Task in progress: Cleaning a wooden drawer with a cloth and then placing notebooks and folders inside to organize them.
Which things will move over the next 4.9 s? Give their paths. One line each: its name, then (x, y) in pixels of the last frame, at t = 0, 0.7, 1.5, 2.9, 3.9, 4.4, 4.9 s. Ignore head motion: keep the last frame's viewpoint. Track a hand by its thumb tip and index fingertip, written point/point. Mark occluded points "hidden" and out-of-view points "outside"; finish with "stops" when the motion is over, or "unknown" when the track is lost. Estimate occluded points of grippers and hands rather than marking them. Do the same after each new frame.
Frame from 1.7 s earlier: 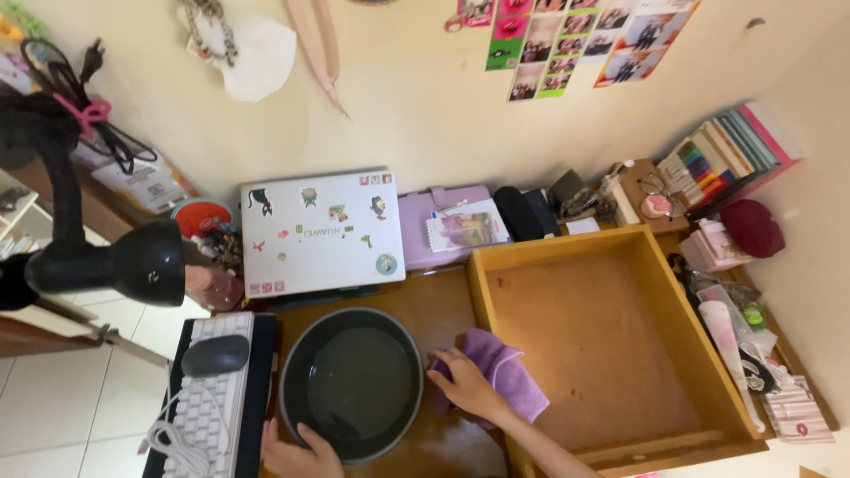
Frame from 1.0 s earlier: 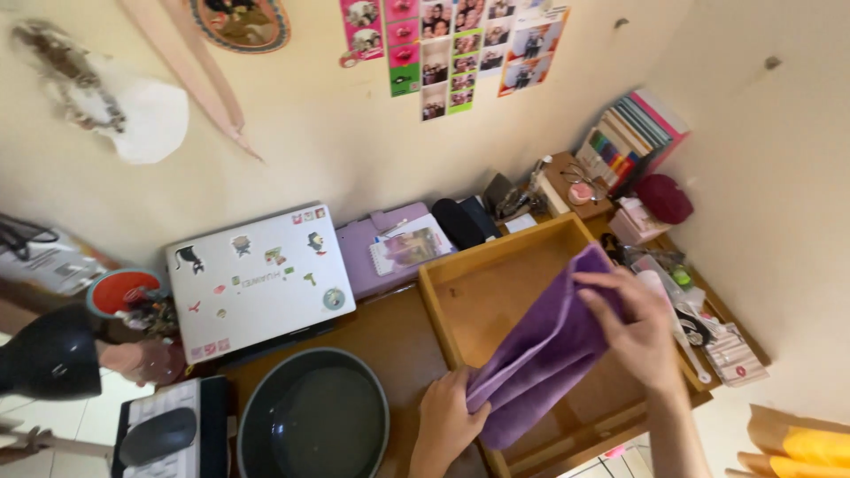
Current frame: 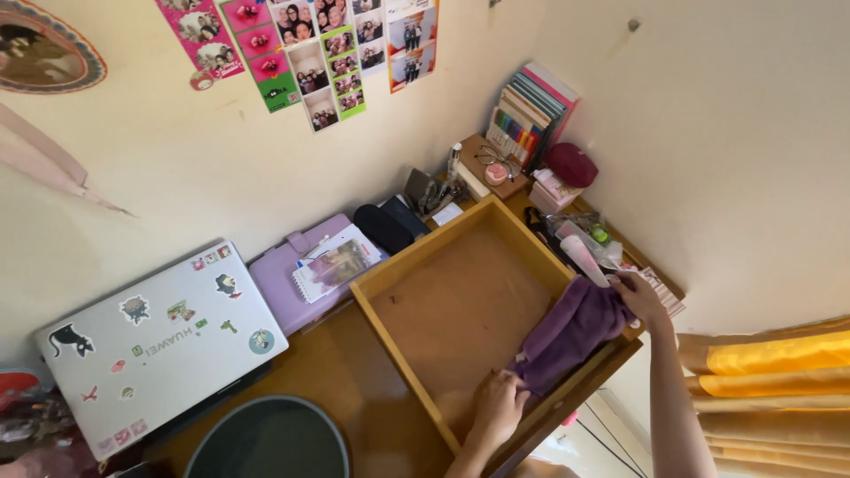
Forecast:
stack of small notepads: (335, 264) (335, 264) (333, 265) (423, 315) (507, 288) stops
small metal grooming tools: (320, 243) (320, 243) (320, 243) (320, 243) (320, 243) (325, 253) (325, 259)
left hand: (530, 392)/(522, 386) (421, 357)/(446, 365) (406, 368)/(422, 367) (406, 353)/(391, 332) (439, 364)/(438, 369) (437, 362)/(433, 364) (433, 362)/(430, 366)
right hand: (610, 277)/(612, 275) (394, 273)/(398, 269) (342, 263)/(370, 239) (452, 322)/(455, 307) (392, 265)/(396, 260) (334, 259)/(314, 253) (336, 261)/(331, 261)

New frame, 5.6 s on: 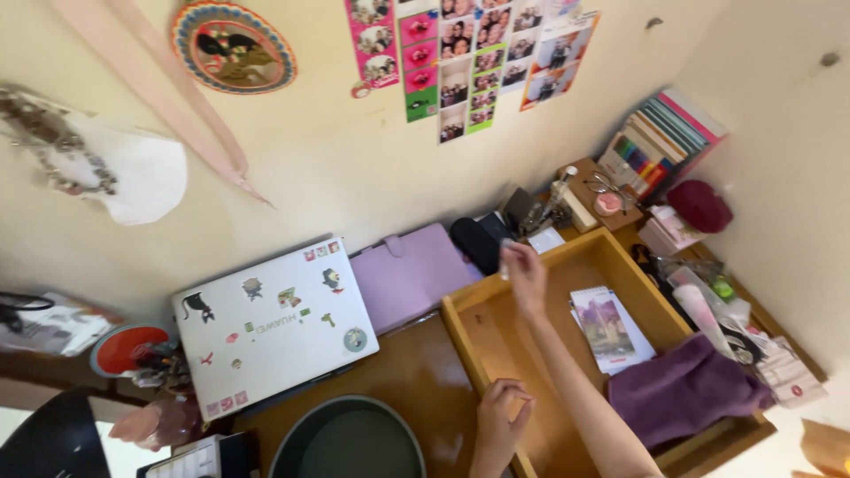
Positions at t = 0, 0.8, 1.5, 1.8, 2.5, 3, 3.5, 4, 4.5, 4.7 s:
small metal grooming tools: (506, 260) (580, 305) (606, 323) stops
lilac binder with strap: (409, 275) (409, 275) (412, 277) (412, 276) (411, 268) (462, 262) (466, 390) (474, 437) (484, 456) (487, 456)
left hand: (531, 399)/(529, 400) (522, 395)/(531, 401) (519, 394)/(528, 405) (516, 394)/(528, 406) (519, 393)/(527, 405) (485, 410)/(456, 388) (454, 421)/(421, 399) (425, 454)/(427, 426) (424, 462)/(436, 437) (460, 468)/(445, 446)
right hand: (505, 252)/(507, 247) (572, 297)/(572, 299) (444, 275)/(470, 269) (445, 274)/(470, 263) (450, 255)/(464, 263) (513, 275)/(518, 268) (510, 441)/(508, 411) (571, 454)/(563, 443) outside/(530, 463) (558, 458)/(543, 463)

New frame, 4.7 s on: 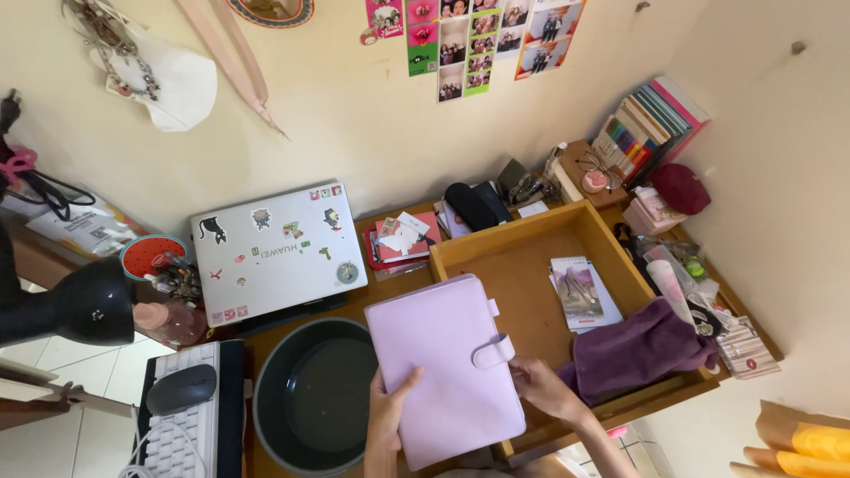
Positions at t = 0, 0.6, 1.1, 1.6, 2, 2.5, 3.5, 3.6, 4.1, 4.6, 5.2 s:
lilac binder with strap: (445, 369) (431, 371) (439, 369) (450, 363) (455, 363) (473, 365) (478, 366) (482, 361) (535, 335) (515, 347) (516, 353)
left hand: (416, 367)/(408, 356) (417, 376)/(401, 357) (397, 359)/(402, 355) (404, 356)/(408, 351) (424, 363)/(416, 358) (445, 364)/(436, 365) (456, 352)/(439, 352) (461, 349)/(439, 346) (521, 373)/(498, 344) (508, 386)/(490, 355) (507, 382)/(493, 363)
right hand: (507, 379)/(494, 382) (498, 371)/(481, 369) (508, 357)/(496, 360) (492, 363)/(499, 342) (496, 357)/(500, 344) (531, 346)/(524, 348) (519, 340)/(515, 350) (520, 334)/(523, 342) (570, 315)/(583, 315) (543, 332)/(565, 319) (536, 358)/(557, 335)

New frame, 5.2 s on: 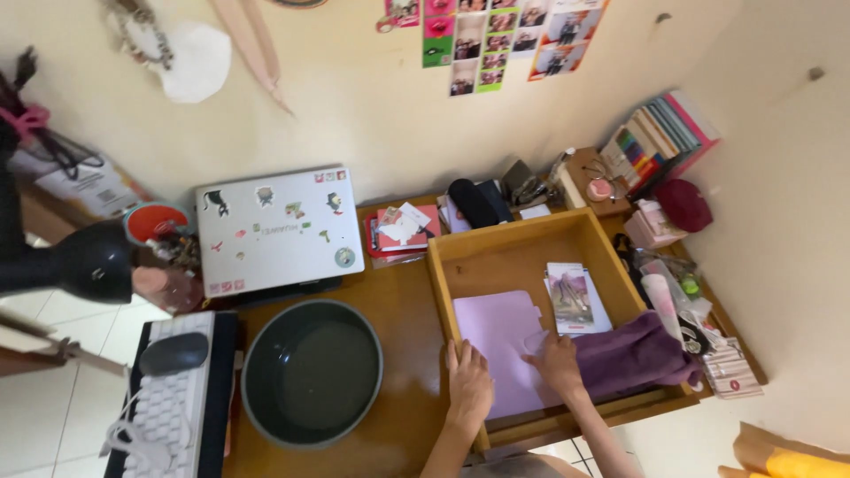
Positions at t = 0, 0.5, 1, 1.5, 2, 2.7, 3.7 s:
dark gray water basin: (312, 373) (312, 373) (312, 373) (312, 373) (322, 375) (330, 396) outside
left hand: (492, 378)/(481, 358) (426, 377)/(418, 347) (381, 370)/(369, 356) (301, 391)/(247, 386) (267, 417)/(262, 405) (262, 442)/(257, 416) outside
right hand: (524, 357)/(548, 337) (444, 374)/(429, 359) (381, 395)/(370, 372) (366, 352)/(378, 318) (357, 341)/(354, 333) (379, 358)/(371, 346) outside

